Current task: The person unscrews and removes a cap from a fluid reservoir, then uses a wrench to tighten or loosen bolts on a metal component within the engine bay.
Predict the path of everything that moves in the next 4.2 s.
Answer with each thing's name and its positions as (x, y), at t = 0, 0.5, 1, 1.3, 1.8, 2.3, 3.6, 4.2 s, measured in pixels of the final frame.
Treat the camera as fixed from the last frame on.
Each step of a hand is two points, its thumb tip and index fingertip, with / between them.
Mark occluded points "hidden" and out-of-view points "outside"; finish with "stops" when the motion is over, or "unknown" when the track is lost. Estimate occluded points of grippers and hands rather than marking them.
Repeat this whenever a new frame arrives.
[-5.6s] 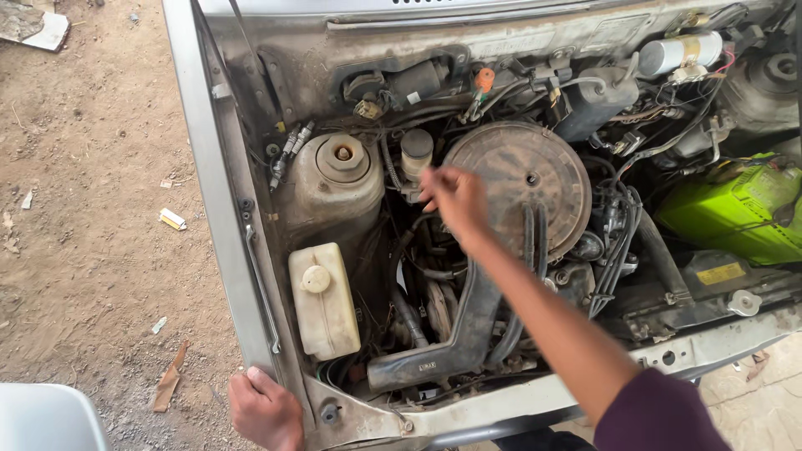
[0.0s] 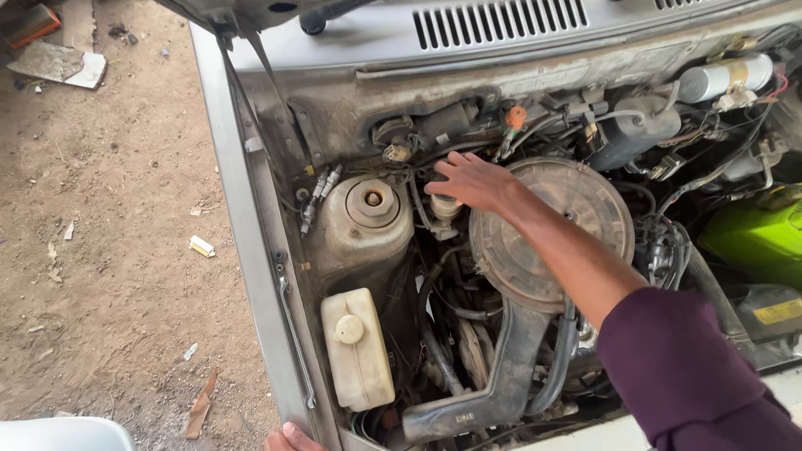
right hand: (460, 198)/(427, 188) (432, 210)/(447, 176) (442, 202)/(428, 177) (451, 202)/(428, 191) (463, 188)/(435, 197) (433, 203)/(461, 183) (434, 206)/(450, 178) (453, 207)/(437, 182)

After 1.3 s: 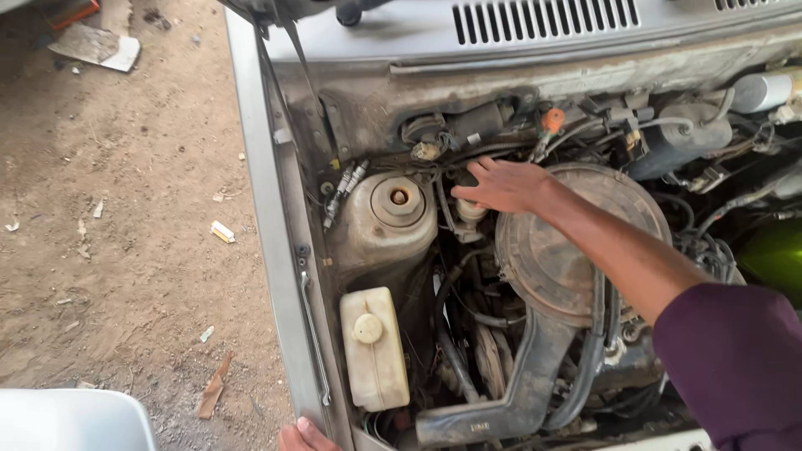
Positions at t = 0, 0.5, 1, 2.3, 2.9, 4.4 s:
right hand: (479, 206)/(455, 192) (492, 192)/(462, 199) (459, 206)/(489, 186) (459, 208)/(479, 181) (479, 211)/(465, 184) (463, 207)/(476, 187)

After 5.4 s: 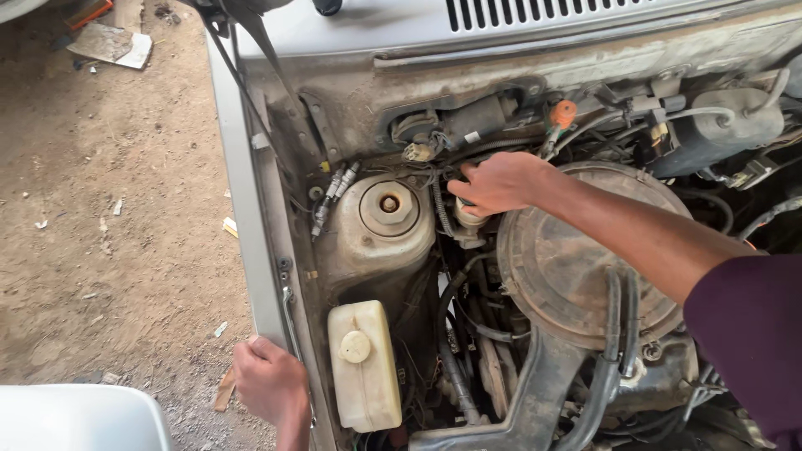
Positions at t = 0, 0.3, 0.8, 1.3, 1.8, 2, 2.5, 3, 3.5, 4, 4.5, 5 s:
black reservoir cap with white float stem: (469, 192) (470, 190) (471, 190) (469, 191) (466, 192) (464, 190) (468, 190) (468, 194) (492, 193) (488, 183) (484, 173) (483, 167)
right hand: (469, 211)/(468, 186) (472, 214)/(458, 189) (464, 222)/(454, 179) (463, 210)/(480, 179) (471, 212)/(471, 178) (476, 214)/(469, 182) (464, 214)/(471, 175) (475, 217)/(456, 186) (514, 204)/(476, 177) (498, 200)/(477, 159) (497, 187)/(473, 138) (485, 173)/(485, 137)

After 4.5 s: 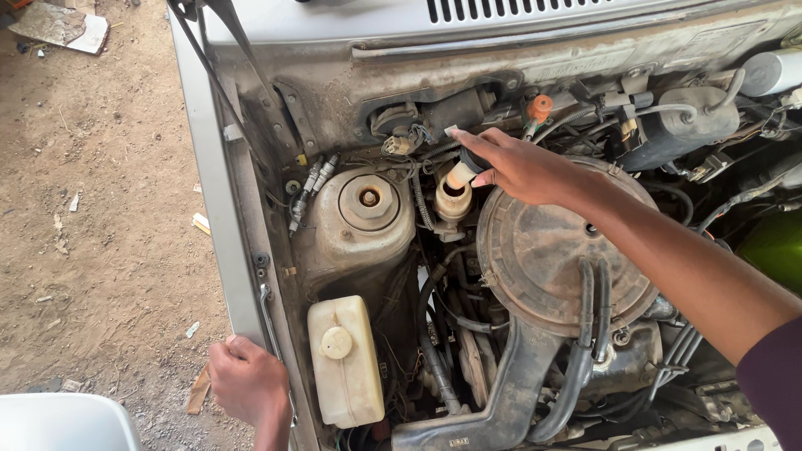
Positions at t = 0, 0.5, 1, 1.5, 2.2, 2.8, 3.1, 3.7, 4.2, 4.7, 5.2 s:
black reservoir cap with white float stem: (467, 165) (466, 160) (461, 158) (459, 166) (454, 169) (470, 155) (478, 150) (493, 155) (491, 158) (474, 157) (468, 163)
right hand: (480, 179)/(456, 131) (468, 165)/(467, 129) (454, 164)/(466, 133) (445, 179)/(458, 143) (444, 181)/(451, 148) (471, 135)/(474, 142) (482, 123)/(496, 151) (501, 116)/(497, 157) (498, 121)/(490, 138) (469, 141)/(491, 139) (453, 164)/(480, 149)

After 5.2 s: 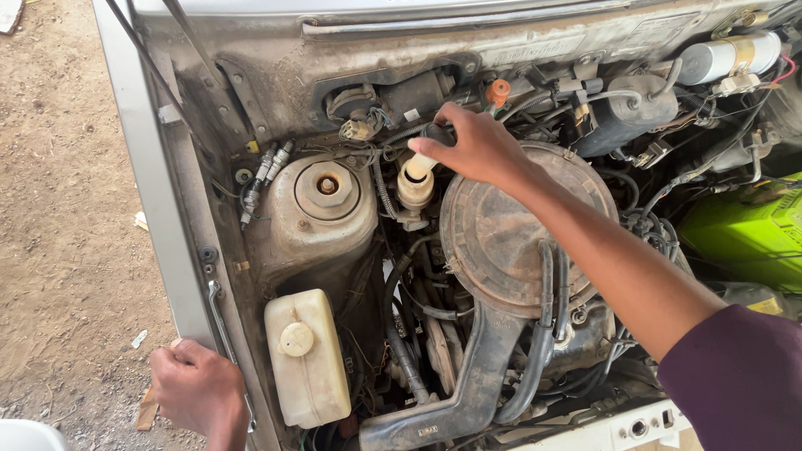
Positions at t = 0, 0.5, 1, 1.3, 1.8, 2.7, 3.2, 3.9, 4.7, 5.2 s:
black reservoir cap with white float stem: (429, 148) (423, 156) (420, 157) (426, 146) (459, 148) (451, 151) (450, 153) (456, 151) (436, 151) (433, 155)
right hand: (413, 148)/(439, 134) (405, 172)/(423, 130) (404, 170)/(418, 133) (414, 149)/(428, 118) (483, 120)/(469, 151) (475, 133)/(435, 157) (473, 138)/(430, 155) (484, 128)/(449, 150) (430, 145)/(445, 133) (445, 142)/(442, 133)

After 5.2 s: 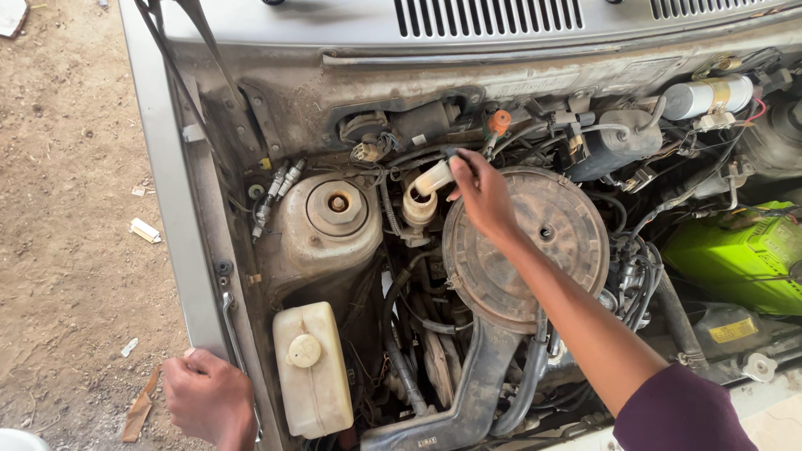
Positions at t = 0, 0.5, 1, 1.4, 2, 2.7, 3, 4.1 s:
black reservoir cap with white float stem: (441, 174) (444, 171) (440, 172) (435, 176) (419, 191) stops
right hand: (453, 162)/(449, 154) (462, 158)/(452, 150) (455, 158)/(454, 145) (439, 169)/(446, 148) (417, 210)/(421, 172) (424, 207)/(407, 172) (418, 214)/(435, 192) (422, 220)/(434, 181)

